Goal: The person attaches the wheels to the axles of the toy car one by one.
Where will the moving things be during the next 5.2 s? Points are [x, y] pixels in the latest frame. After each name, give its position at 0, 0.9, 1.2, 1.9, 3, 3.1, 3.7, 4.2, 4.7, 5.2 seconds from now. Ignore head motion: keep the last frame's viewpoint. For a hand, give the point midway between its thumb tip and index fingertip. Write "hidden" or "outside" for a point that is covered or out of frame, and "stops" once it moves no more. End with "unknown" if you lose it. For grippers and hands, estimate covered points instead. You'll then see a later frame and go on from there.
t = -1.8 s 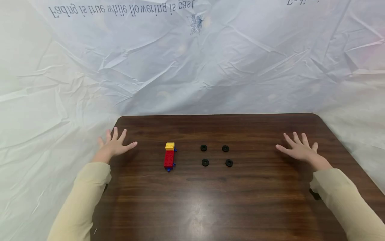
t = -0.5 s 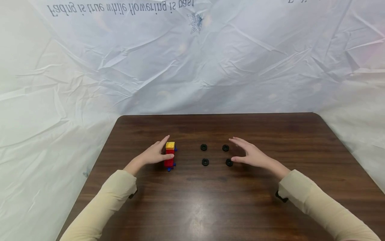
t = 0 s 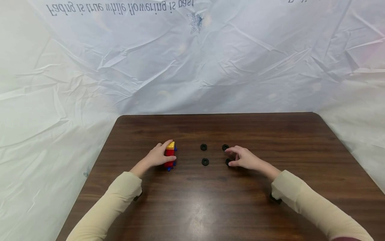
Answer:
red, yellow and blue toy car: [171, 155] [171, 155] [173, 156] [177, 157] [184, 157] [185, 157] [185, 157] [184, 155] [182, 151] [183, 151]
black toy wheel: [229, 162] [229, 162] [228, 161] [214, 158] [194, 162] [194, 163] [193, 164] [193, 163] [191, 161] [191, 161]
left hand: [174, 149] [175, 149] [174, 149] [177, 150] [183, 152] [183, 152] [182, 151] [182, 149] stops
right hand: [229, 159] [229, 165] [228, 163] [214, 160] [192, 165] [192, 165] [191, 167] [192, 166] stops

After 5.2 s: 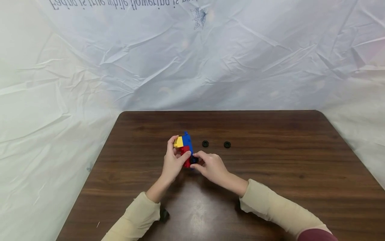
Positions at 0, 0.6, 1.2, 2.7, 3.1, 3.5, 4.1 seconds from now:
black toy wheel: [227, 145] [227, 144] [227, 144] [210, 140] [201, 144] [197, 146] [197, 147]
right hand: [192, 163] [220, 141] [227, 142] [210, 142] [200, 146] [195, 147] [196, 148]

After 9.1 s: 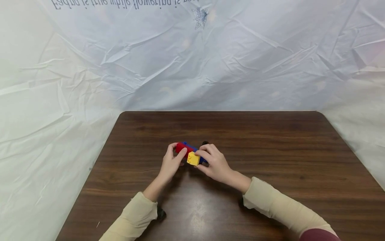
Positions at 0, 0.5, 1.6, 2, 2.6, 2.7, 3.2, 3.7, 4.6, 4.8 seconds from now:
red, yellow and blue toy car: [191, 153] [189, 153] [186, 152] [183, 152] [180, 152] [180, 152] stops
black toy wheel: [207, 159] [207, 159] [207, 159] [207, 159] [207, 159] [207, 159] [207, 158] [207, 156] [195, 160] [194, 161]
right hand: [196, 162] [194, 163] [196, 163] [201, 161] [206, 158] [206, 159] [206, 161] [206, 157] [193, 163] [192, 164]

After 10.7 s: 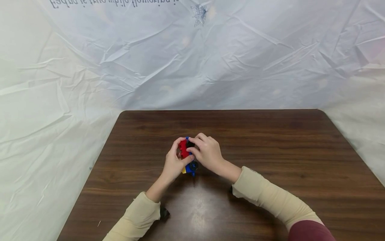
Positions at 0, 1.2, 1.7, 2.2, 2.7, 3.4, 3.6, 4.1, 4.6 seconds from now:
red, yellow and blue toy car: [187, 156] [187, 157] [193, 159] [197, 149] [209, 140] [216, 136] [216, 135] [215, 130] [216, 131]
black toy wheel: [194, 165] [186, 173] [191, 163] [196, 154] [201, 146] [209, 142] [209, 141] [208, 136] [208, 137]
black toy wheel: [191, 145] [196, 157] [202, 164] [206, 154] [218, 146] [223, 142] [223, 141] [222, 136] [222, 137]
left hand: [191, 148] [189, 154] [195, 161] [194, 150] [200, 138] [208, 135] [208, 134] [208, 128] [208, 129]
right hand: [188, 145] [194, 149] [198, 157] [207, 148] [220, 139] [226, 136] [226, 135] [226, 129] [225, 130]

